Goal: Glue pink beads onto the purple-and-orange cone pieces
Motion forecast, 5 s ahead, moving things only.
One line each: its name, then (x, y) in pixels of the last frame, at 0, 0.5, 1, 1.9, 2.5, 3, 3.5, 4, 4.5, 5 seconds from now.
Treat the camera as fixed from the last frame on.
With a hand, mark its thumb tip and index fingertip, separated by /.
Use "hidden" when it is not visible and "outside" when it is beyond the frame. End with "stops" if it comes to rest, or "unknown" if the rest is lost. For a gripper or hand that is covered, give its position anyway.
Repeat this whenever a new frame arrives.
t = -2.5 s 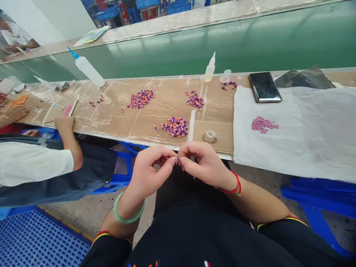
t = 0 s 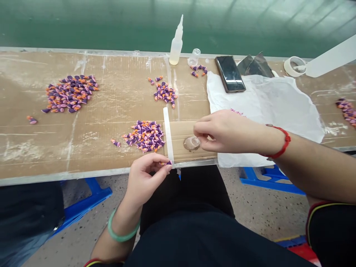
purple-and-orange cone piece: (167, 163) (196, 177) (199, 184) (198, 184) (201, 189) (125, 147) stops
purple-and-orange cone piece: hidden hidden hidden hidden hidden hidden hidden hidden (149, 128) (178, 170)
tiny pink bead: (203, 166) (203, 174) (206, 184) (204, 187) (206, 192) hidden hidden hidden hidden hidden
left hand: (171, 166)/(170, 165) (201, 183)/(196, 181) (200, 191)/(205, 192) (196, 188)/(205, 193) (192, 186)/(205, 197) (122, 149)/(124, 149) (155, 101)/(152, 100) (153, 99)/(155, 100) (156, 119)/(147, 115) (178, 167)/(174, 172)
right hand: (198, 139)/(211, 141) (205, 175)/(207, 181) (210, 185)/(207, 192) (212, 185)/(212, 198) (218, 192)/(211, 196) (238, 142)/(234, 143) (248, 133)/(243, 135) (270, 132)/(264, 134) (242, 127)/(239, 130) (237, 127)/(237, 130)

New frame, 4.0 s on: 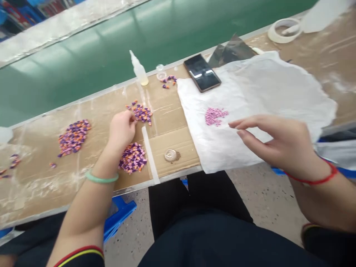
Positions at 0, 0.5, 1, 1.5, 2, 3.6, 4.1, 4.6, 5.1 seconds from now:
purple-and-orange cone piece: hidden (122, 157) (153, 190) (174, 189) (202, 174) hidden hidden (148, 199) (150, 176)
left hand: (134, 123)/(135, 123) (125, 148)/(119, 146) (150, 187)/(151, 191) (174, 184)/(175, 190) (207, 163)/(209, 165) unknown
right hand: (241, 131)/(236, 135) (224, 126)/(223, 129) (220, 126)/(221, 130) (221, 128)/(222, 132) (213, 159)/(219, 167) (216, 215)/(208, 196) (183, 207)/(190, 210) (166, 190)/(172, 201) (171, 152)/(176, 156)

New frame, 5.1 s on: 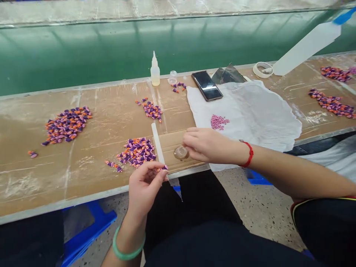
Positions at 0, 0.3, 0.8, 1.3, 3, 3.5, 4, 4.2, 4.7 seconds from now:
purple-and-orange cone piece: (164, 168) (165, 167) (168, 168) (179, 180) (123, 172) (117, 166) hidden hidden hidden
tiny pink bead: hidden hidden (180, 157) (186, 176) hidden hidden hidden hidden hidden
left hand: (166, 171)/(165, 168) (167, 170)/(168, 168) (172, 172)/(167, 170) (184, 184)/(176, 180) (124, 174)/(123, 173) (119, 166)/(116, 160) (141, 119)/(144, 117) (145, 116)/(144, 113) (142, 114)/(141, 117)
right hand: (186, 146)/(190, 151) (187, 148)/(190, 151) (180, 155)/(187, 161) (186, 174)/(193, 181) (210, 144)/(202, 148) (226, 133)/(217, 137) (239, 131)/(231, 133) (245, 130)/(237, 133) (251, 129)/(242, 132)

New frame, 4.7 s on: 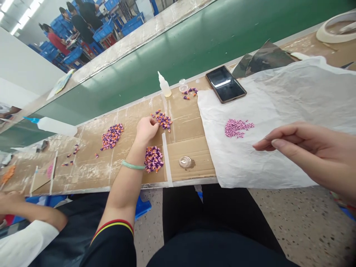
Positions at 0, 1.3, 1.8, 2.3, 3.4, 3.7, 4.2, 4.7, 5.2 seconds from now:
purple-and-orange cone piece: (155, 120) (183, 190) (189, 190) (224, 201) (212, 186) (210, 188) (208, 185) (179, 177) (176, 178)
tiny pink bead: hidden hidden (231, 142) (223, 167) (210, 175) (217, 179) (212, 180) (192, 160) (186, 158)
left hand: (157, 124)/(157, 127) (183, 186)/(183, 192) (192, 181)/(194, 186) (229, 191)/(228, 168) (214, 178)/(212, 181) (207, 181)/(213, 188) (205, 179)/(207, 182) (185, 181)/(181, 178) (181, 180)/(179, 179)
right hand: (271, 141)/(263, 143) (237, 136)/(240, 142) (232, 142)/(236, 147) (225, 166)/(226, 172) (212, 177)/(210, 181) (221, 178)/(220, 184) (217, 180)/(218, 187) (196, 162)/(201, 165) (187, 159)/(192, 161)

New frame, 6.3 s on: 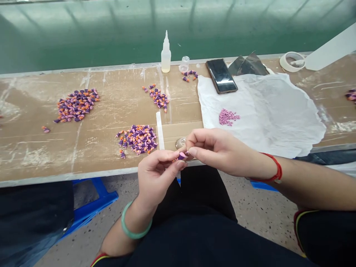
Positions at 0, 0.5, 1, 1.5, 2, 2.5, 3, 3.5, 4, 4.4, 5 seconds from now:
purple-and-orange cone piece: (181, 156) (185, 161) (185, 162) (185, 164) (193, 176) (191, 167) hidden hidden hidden hidden hidden
purple-and-orange cone piece: hidden hidden hidden hidden hidden hidden hidden hidden (196, 139) (199, 160) (221, 160)
tiny pink bead: (187, 153) (190, 160) (189, 162) (188, 164) (195, 175) hidden hidden hidden hidden hidden hidden
left hand: (187, 162)/(180, 157) (189, 168)/(184, 163) (186, 168)/(185, 167) (187, 168)/(183, 165) (187, 172)/(195, 178) (190, 166)/(194, 170) (154, 124)/(153, 125) (163, 109)/(165, 111) (198, 135)/(192, 140) (200, 156)/(197, 162) (225, 153)/(220, 143)
right hand: (186, 153)/(192, 158) (192, 160)/(195, 166) (191, 162)/(194, 169) (191, 162)/(193, 170) (202, 172)/(195, 177) (199, 165)/(196, 174) (223, 131)/(220, 133) (258, 122)/(256, 125) (229, 122)/(225, 127) (229, 125)/(226, 127) (228, 128)/(231, 132)

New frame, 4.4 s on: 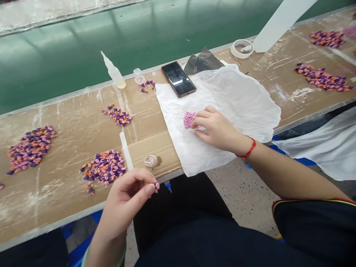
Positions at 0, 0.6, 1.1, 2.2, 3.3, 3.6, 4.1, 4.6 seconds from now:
purple-and-orange cone piece: (156, 187) (177, 182) (183, 193) hidden (146, 182) (147, 183) (130, 189) (135, 199)
tiny pink bead: hidden (186, 139) (183, 164) (180, 186) hidden hidden (139, 179) (142, 193)
left hand: (155, 183)/(156, 188) (177, 175)/(176, 160) (185, 185)/(184, 166) (173, 187)/(178, 196) (152, 185)/(149, 183) (153, 186)/(150, 183) (136, 193)/(128, 190) (142, 202)/(129, 205)
right hand: (194, 129)/(192, 132) (186, 138)/(190, 142) (184, 163)/(187, 168) (183, 181)/(183, 188) (157, 158)/(163, 161) (151, 158)/(158, 160) (138, 177)/(148, 180) (141, 193)/(151, 196)

